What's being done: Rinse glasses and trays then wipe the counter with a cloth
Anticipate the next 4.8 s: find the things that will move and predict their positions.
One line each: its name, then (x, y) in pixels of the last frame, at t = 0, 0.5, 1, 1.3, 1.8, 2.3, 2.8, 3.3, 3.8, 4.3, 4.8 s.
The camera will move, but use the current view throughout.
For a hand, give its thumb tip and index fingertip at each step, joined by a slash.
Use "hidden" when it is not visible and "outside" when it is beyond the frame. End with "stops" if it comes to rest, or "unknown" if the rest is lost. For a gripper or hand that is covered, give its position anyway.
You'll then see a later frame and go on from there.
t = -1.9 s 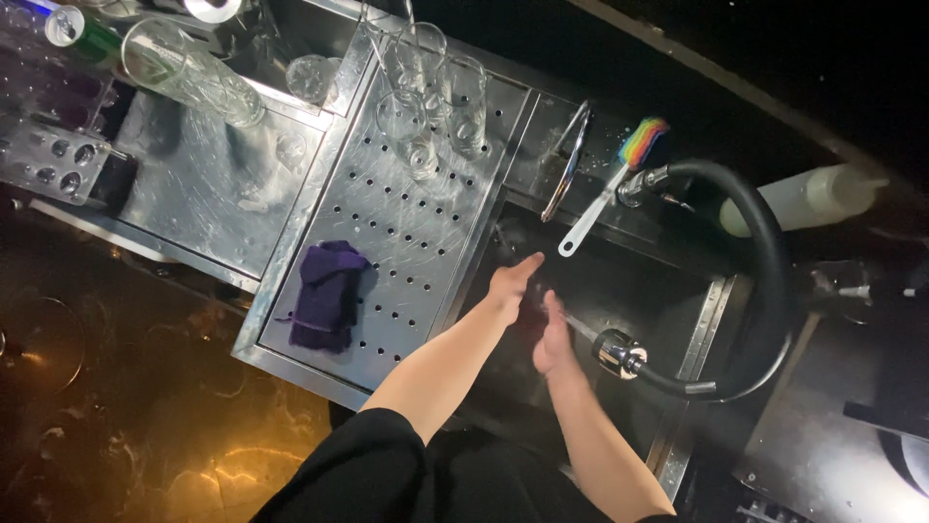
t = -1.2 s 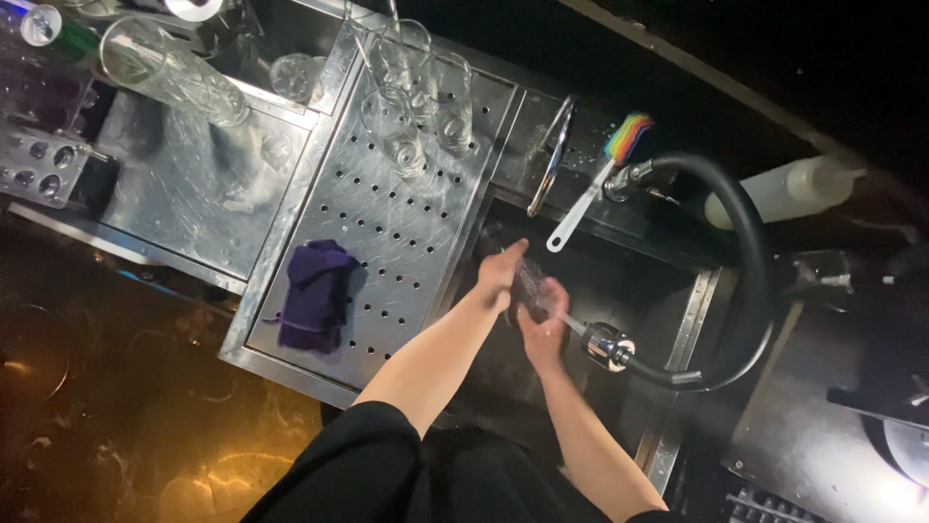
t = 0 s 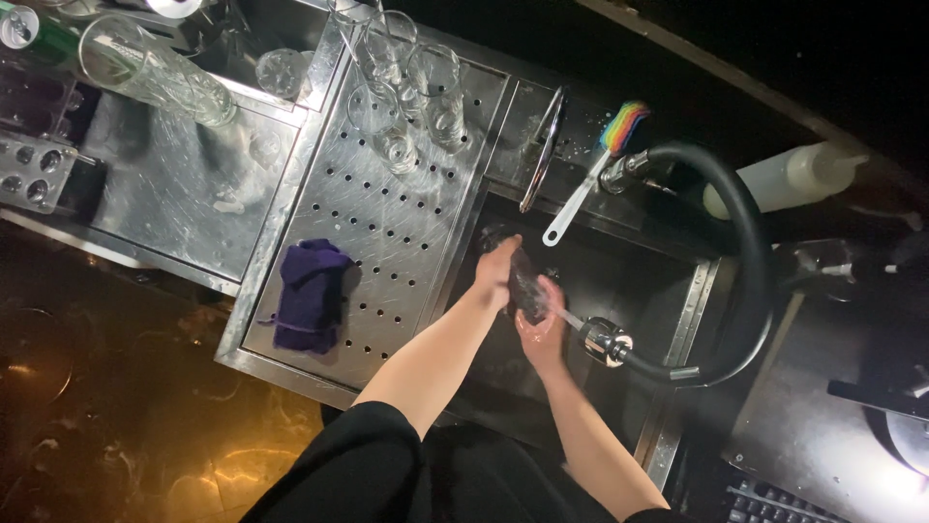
tall clear drinking glass: (517, 273) (523, 279) (516, 276) (512, 269) (507, 233) (511, 262) (514, 260) (510, 262) (491, 243) (507, 266) (488, 278)
left hand: (524, 232)/(523, 251) (520, 262)/(528, 269) (525, 247)/(526, 264) (518, 245)/(516, 254) (522, 258)/(500, 221) (512, 219)/(510, 249) (521, 224)/(511, 255) (520, 222)/(498, 233) (476, 222)/(505, 231) (494, 245)/(505, 228) (470, 247)/(486, 225)
right hand: (514, 309)/(539, 278) (519, 305)/(546, 284) (511, 312)/(542, 276) (506, 318)/(543, 273) (517, 322)/(560, 294) (516, 296)/(540, 275) (507, 305)/(548, 276) (569, 306)/(577, 287) (634, 236)/(675, 207) (624, 189)/(695, 154) (623, 223)/(686, 189)

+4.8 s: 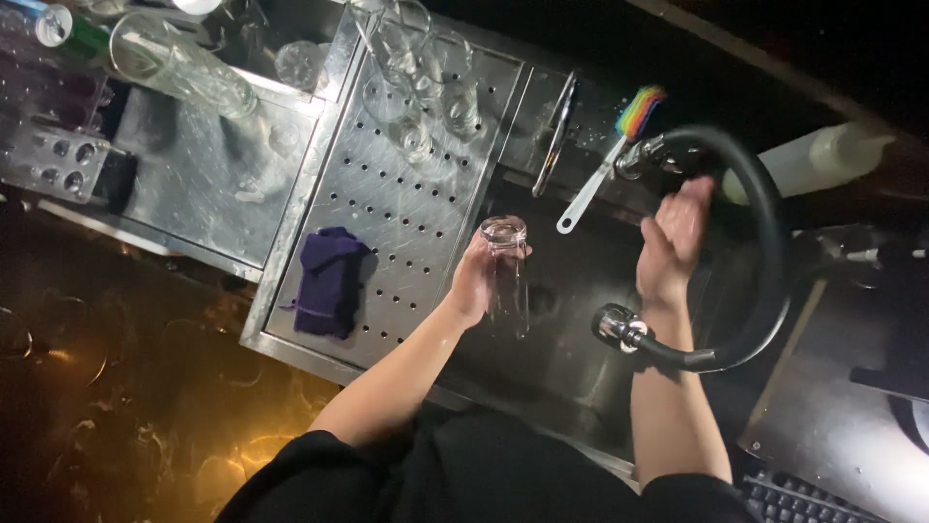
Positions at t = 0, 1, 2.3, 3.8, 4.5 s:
tall clear drinking glass: (507, 273) (422, 252) (416, 206) stops
purple cloth: (330, 283) (330, 283) (330, 283) (306, 139) (235, 204)
left hand: (488, 243)/(505, 220) (396, 223)/(438, 221) (326, 328)/(328, 318) (237, 180)/(240, 177) (175, 190)/(176, 188)
right hand: (644, 219)/(710, 185) (499, 307)/(495, 284) (381, 358)/(375, 332) (321, 177)/(290, 137) (268, 232)/(222, 213)

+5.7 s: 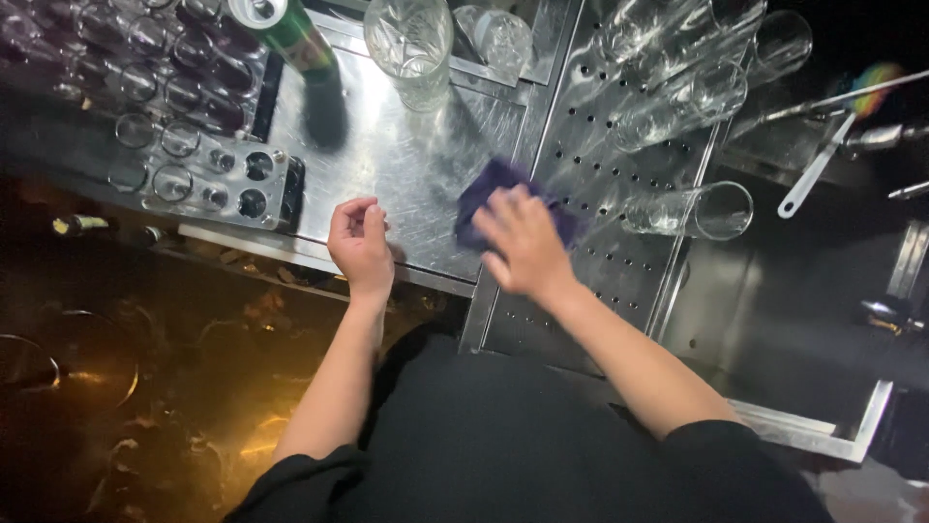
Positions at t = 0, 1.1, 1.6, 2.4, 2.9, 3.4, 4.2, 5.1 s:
tall clear drinking glass: (688, 212) (688, 212) (688, 212) (688, 212) (688, 212) (688, 212) (688, 212) (696, 183)
purple cloth: (511, 212) outside (482, 186) (320, 123) (387, 215) (549, 271) stops
left hand: (375, 207)/(374, 203) (387, 217)/(391, 212) (347, 213)/(346, 208) (215, 189)/(223, 178) (363, 263)/(360, 246) (510, 297)/(513, 280) (597, 269)/(596, 256) (661, 140)/(643, 78)
right hand: (480, 252)/(473, 210) outside (470, 223)/(469, 176) (314, 160)/(283, 103) (402, 253)/(366, 243) (535, 315)/(511, 291) (673, 324)/(683, 281) (641, 203)/(704, 161)

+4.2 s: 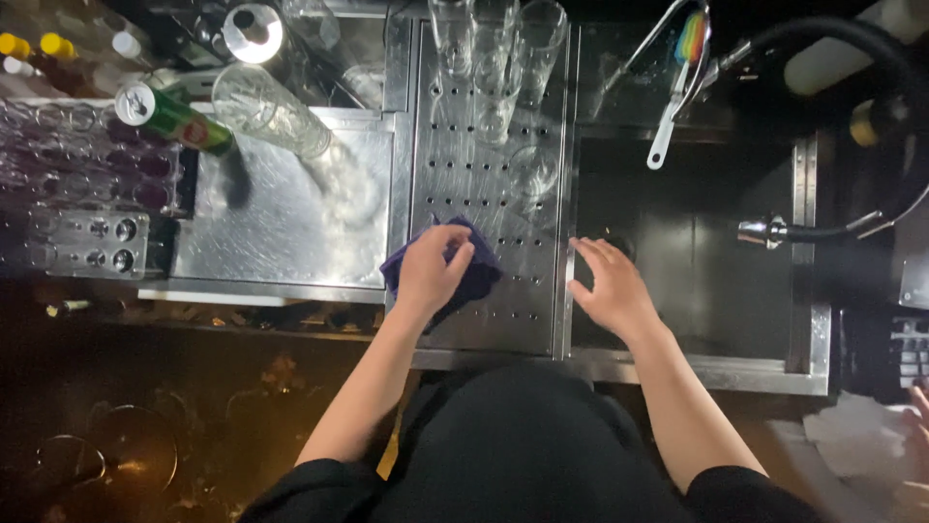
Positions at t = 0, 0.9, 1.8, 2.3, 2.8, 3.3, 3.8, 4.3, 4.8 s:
tall clear drinking glass: (533, 177) (532, 151) (521, 92) hidden hidden hidden hidden hidden hidden
bunch of tall clear glasses: (496, 58) (496, 58) (496, 58) (496, 58) (490, 45) (482, 65) (486, 122) (579, 206) (624, 231)
left hand: (468, 245)/(468, 235) (512, 126)/(478, 80) (517, 138)/(479, 121) (503, 144)/(494, 140) (502, 150)/(496, 140) (445, 150)/(442, 143) (404, 129)/(445, 112) (506, 161)/(501, 148) (594, 180)/(560, 165)
right hand: (571, 284)/(574, 244) (500, 181)/(540, 132) (500, 121)/(545, 84) (539, 54)/(459, 38) (517, 50)/(480, 55) (500, 79)/(472, 73) (531, 128)/(510, 120) (666, 216)/(614, 222) (637, 254)/(649, 247)

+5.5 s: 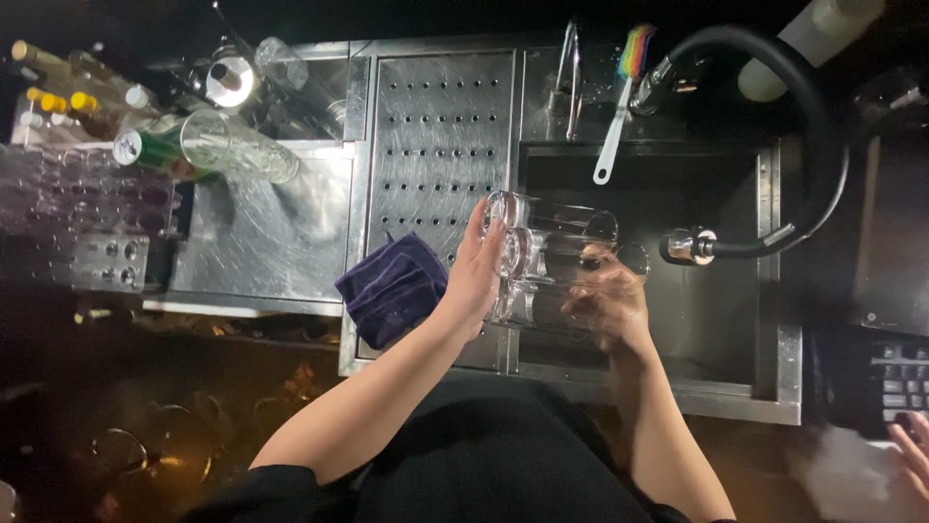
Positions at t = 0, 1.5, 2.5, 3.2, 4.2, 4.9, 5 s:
bunch of tall clear glasses: (559, 264) (1, 420) outside outside stops
small clear tray of shot glasses: hidden hidden (149, 248) (192, 277) (216, 381) (224, 410) (207, 434)
left hand: (499, 223)/(480, 201) (140, 408)/(168, 361) (181, 419)/(210, 399) (189, 363)/(205, 356) (194, 407)/(223, 402) (211, 452)/(229, 443) (196, 465)/(206, 451)
right hand: (569, 296)/(590, 282) (98, 349)/(101, 355) (69, 286)/(47, 286) (254, 266)/(259, 263) (159, 252)/(173, 258) (177, 286)/(170, 255) (167, 327)/(149, 297)

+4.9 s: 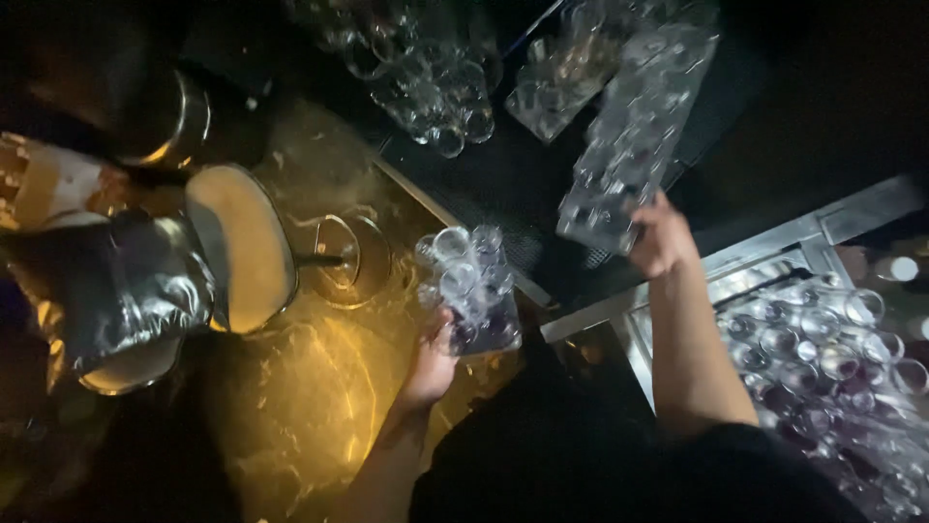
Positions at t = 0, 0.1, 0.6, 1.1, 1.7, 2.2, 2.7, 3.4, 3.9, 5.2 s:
small clear tray of shot glasses: (472, 288) (448, 292) (513, 292) (616, 390) (807, 445) (815, 443) (798, 419) (766, 398) (797, 422) (771, 404)
long clear tray of shot glasses: (639, 138) (591, 173) outside outside outside outside outside outside (787, 506) outside
left hand: (441, 314)/(444, 309) (425, 312)/(433, 303) (498, 310)/(515, 297) (603, 389)/(613, 382) (771, 430)/(764, 442) (774, 429)/(775, 433) (748, 396)/(745, 398) (718, 382)/(717, 386) (760, 408)/(761, 412) (726, 387)/(730, 390)
right hand: (625, 215)/(638, 172) (586, 244)/(593, 192) (643, 432)/(657, 356) outside/(692, 514) outside outside outside outside/(724, 519) (661, 469)/(651, 472) (739, 510)/(723, 504)

